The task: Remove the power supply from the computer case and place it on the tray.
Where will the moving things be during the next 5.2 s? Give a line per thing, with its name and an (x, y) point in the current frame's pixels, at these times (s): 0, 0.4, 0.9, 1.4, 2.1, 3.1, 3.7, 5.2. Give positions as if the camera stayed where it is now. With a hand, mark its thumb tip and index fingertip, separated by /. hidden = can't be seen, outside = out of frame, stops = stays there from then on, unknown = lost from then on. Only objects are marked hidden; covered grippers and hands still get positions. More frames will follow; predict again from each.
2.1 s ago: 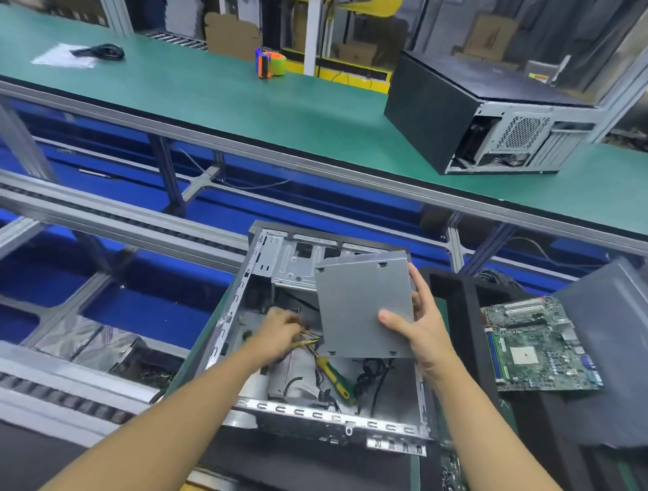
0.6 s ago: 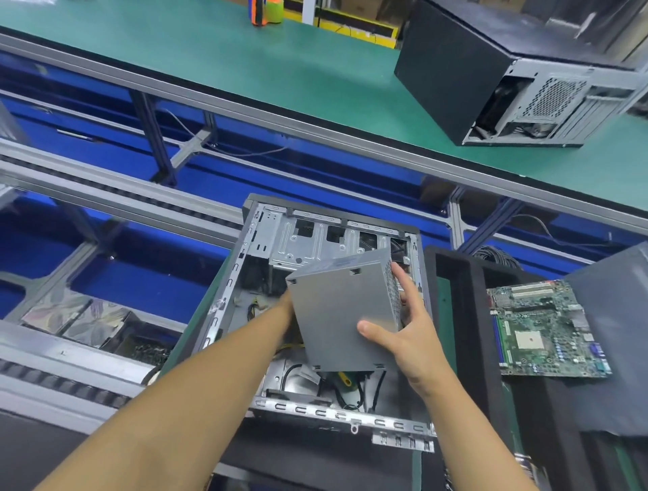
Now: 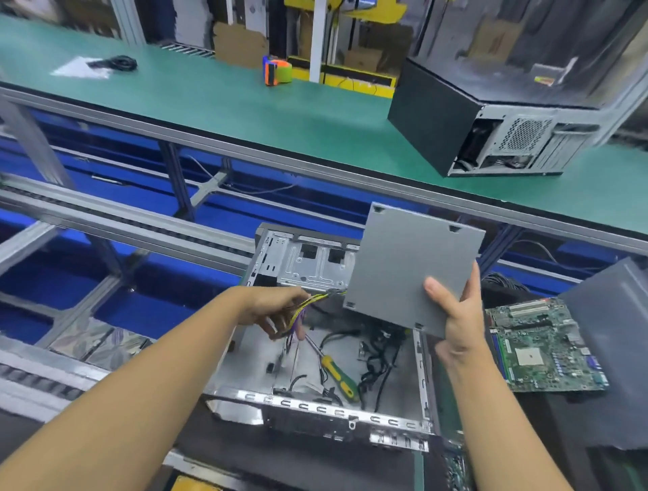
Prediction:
gray metal power supply with cables: (413, 269) (506, 246) (531, 288) (536, 314) (477, 292) (453, 306) (460, 297) (458, 311)
left hand: (308, 296)/(303, 328) (353, 267)/(342, 268) (524, 252)/(506, 246) (518, 298)/(514, 273) (486, 273)/(473, 273) (454, 281)/(448, 273) (457, 289)/(458, 295) (447, 312)/(446, 317)
right hand: (421, 284)/(453, 250) (512, 263)/(593, 227) (513, 306)/(616, 295) (540, 319)/(601, 310) (465, 303)/(512, 289) (436, 315)/(470, 306) (436, 312)/(483, 300) (446, 316)/(475, 306)

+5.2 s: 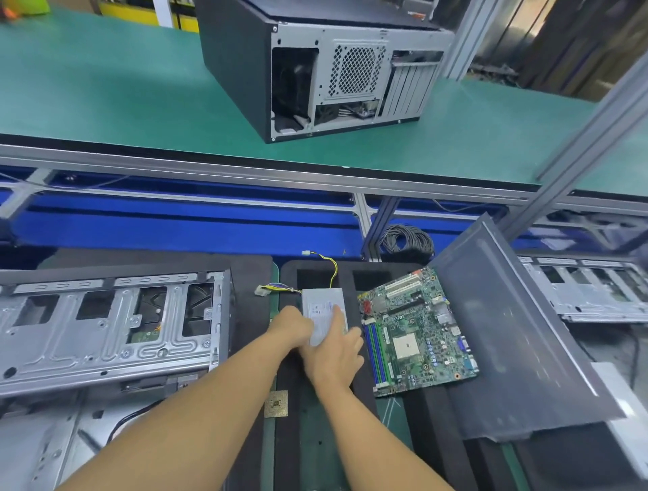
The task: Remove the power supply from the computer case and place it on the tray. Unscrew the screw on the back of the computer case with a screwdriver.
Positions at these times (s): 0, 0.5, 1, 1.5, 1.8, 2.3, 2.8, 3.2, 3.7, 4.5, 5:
green and yellow screwdriver: outside outside outside outside (112, 485) (146, 441) outside outside outside outside outside
left hand: (303, 325)/(305, 331) (304, 313)/(302, 315) (291, 319)/(301, 325) (47, 486)/outside outside outside outside outside outside outside outside
right hand: (303, 330)/(339, 305) (295, 329)/(332, 303) (326, 351)/(322, 339) (144, 482)/outside outside outside/(155, 442) outside outside outside outside outside

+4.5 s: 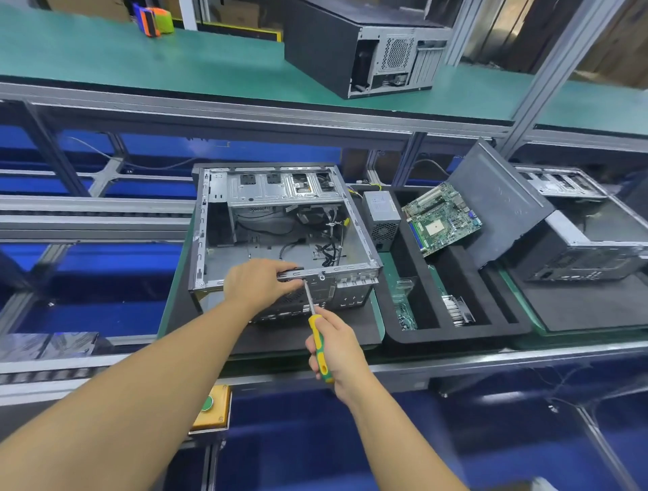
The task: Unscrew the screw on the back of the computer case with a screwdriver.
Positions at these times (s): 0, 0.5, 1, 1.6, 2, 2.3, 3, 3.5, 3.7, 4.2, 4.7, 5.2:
green and yellow screwdriver: (317, 337) (311, 340) (318, 335) (320, 323) (322, 332) (319, 331) (322, 334) (323, 329) (324, 332) (316, 333) (320, 336) (323, 336)
left hand: (306, 275)/(299, 260) (305, 277)/(298, 258) (295, 289)/(291, 284) (327, 311)/(323, 319) (320, 307)/(326, 318) (330, 316)/(331, 328) (330, 322)/(333, 329) (333, 319)/(332, 329) (331, 320)/(331, 327) (324, 325)/(328, 335) (325, 321)/(331, 327) (323, 321)/(330, 327)
right hand: (319, 319)/(309, 311) (310, 322)/(300, 332) (318, 320)/(298, 334) (313, 320)/(314, 334) (329, 334)/(310, 347) (308, 339)/(322, 346) (322, 336)/(322, 356) (321, 339)/(332, 348) (318, 335)/(332, 346) (312, 340)/(321, 358) (326, 330)/(310, 351) (332, 337)/(308, 348)

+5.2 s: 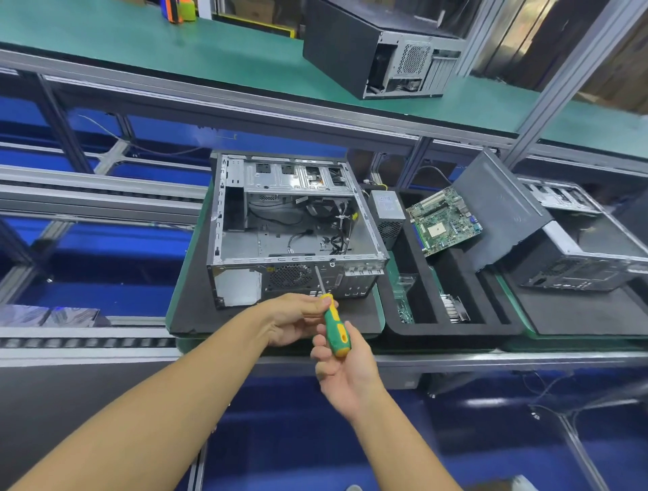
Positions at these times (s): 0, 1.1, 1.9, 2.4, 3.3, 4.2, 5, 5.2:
green and yellow screwdriver: (332, 317) (333, 314) (332, 320) (326, 326) (317, 324) (471, 277) (427, 247) (379, 268)
left hand: (333, 303)/(339, 310) (337, 310)/(339, 314) (328, 309)/(337, 305) (331, 305)/(333, 302) (317, 267)/(322, 269) (405, 299)/(408, 300) (392, 242)/(404, 242) (315, 255)/(311, 235)
right hand: (341, 318)/(318, 326) (329, 318)/(335, 330) (341, 325)/(318, 335) (332, 322)/(319, 328) (315, 329)/(305, 331) (465, 278)/(459, 280) (428, 242)/(412, 248) (379, 260)/(366, 264)

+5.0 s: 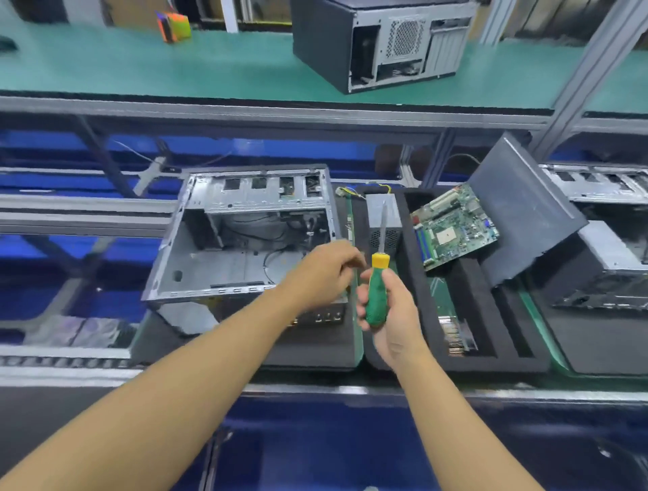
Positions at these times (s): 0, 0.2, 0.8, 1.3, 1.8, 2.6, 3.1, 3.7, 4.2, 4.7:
green and yellow screwdriver: (379, 277) (317, 304) (217, 377) (219, 378) (220, 376) (216, 371) (216, 383) (217, 378) (223, 378) (219, 381)
left hand: (342, 269)/(359, 268) (253, 287)/(258, 262) (215, 312)/(216, 304) (216, 312)/(214, 305) (217, 312)/(216, 304) (218, 311)/(213, 302) stops
right hand: (379, 271)/(361, 279) (318, 295)/(301, 300) (213, 386)/(212, 391) (217, 383)/(211, 387) (216, 381)/(209, 386) (209, 377)/(213, 393) (217, 385)/(199, 392) (196, 369)/(202, 382) (216, 377)/(221, 385) (221, 375)/(201, 390)

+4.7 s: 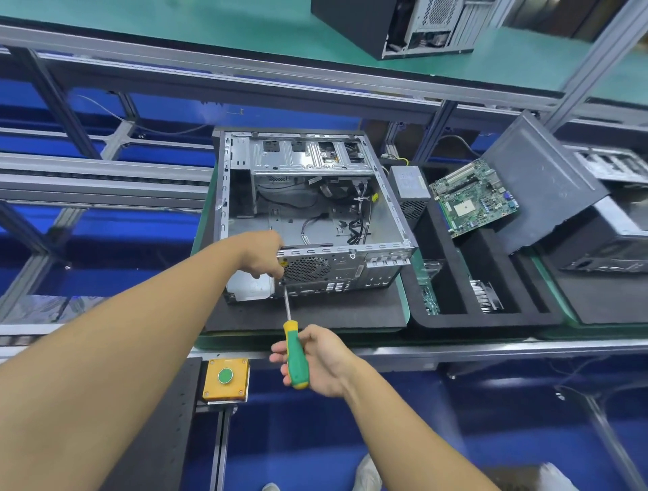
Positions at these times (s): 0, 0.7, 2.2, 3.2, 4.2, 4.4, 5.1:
left hand: (279, 273)/(272, 267) (278, 273)/(269, 267) (279, 273)/(268, 270) (277, 273)/(267, 269) (317, 316)/(298, 333) (312, 322)/(302, 330) (290, 284)/(292, 291)
right hand: (295, 336)/(275, 351) (270, 331)/(275, 341) (283, 349)/(289, 353) (295, 344)/(276, 352) (295, 345)/(284, 345) (293, 344)/(294, 346) (285, 353)/(296, 351)

